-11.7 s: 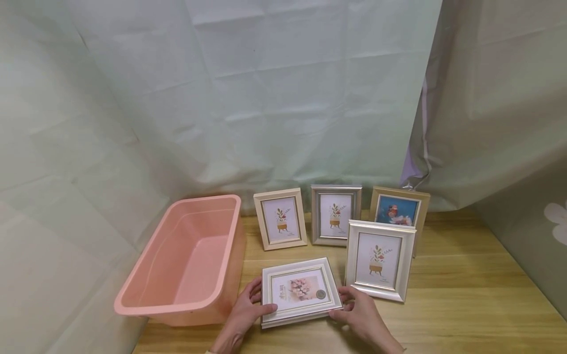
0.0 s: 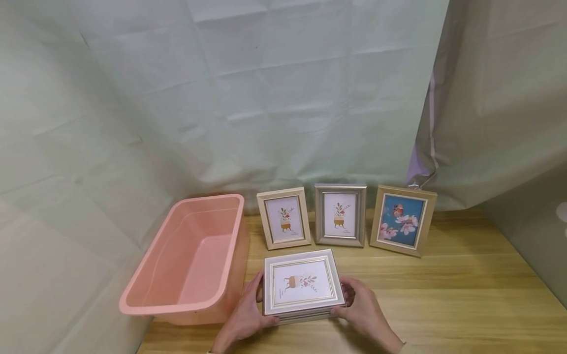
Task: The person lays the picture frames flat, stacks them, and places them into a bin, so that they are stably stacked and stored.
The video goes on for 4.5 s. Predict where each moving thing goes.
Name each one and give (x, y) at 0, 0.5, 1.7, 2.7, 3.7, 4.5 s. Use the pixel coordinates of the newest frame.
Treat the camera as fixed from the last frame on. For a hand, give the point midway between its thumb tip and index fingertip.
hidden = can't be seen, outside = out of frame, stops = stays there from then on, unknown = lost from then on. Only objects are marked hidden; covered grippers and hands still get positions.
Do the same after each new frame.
cream wooden picture frame with plant print: (284, 218) (284, 218) (284, 218) (284, 218) (282, 216) (303, 227)
left hand: (262, 296) (263, 297) (260, 297) (261, 299) (260, 286) (252, 266)
right hand: (324, 298) (324, 299) (315, 242) (286, 200) (291, 203) (328, 222)

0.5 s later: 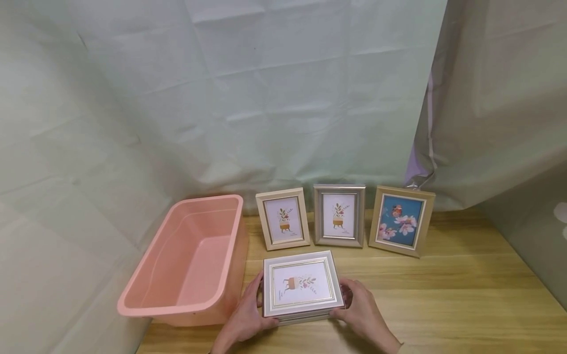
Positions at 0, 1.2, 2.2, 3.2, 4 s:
cream wooden picture frame with plant print: (283, 218) (283, 218) (283, 219) (282, 217) (303, 228)
left hand: (262, 298) (260, 299) (260, 300) (259, 288) (252, 268)
right hand: (324, 300) (314, 243) (285, 201) (290, 204) (328, 223)

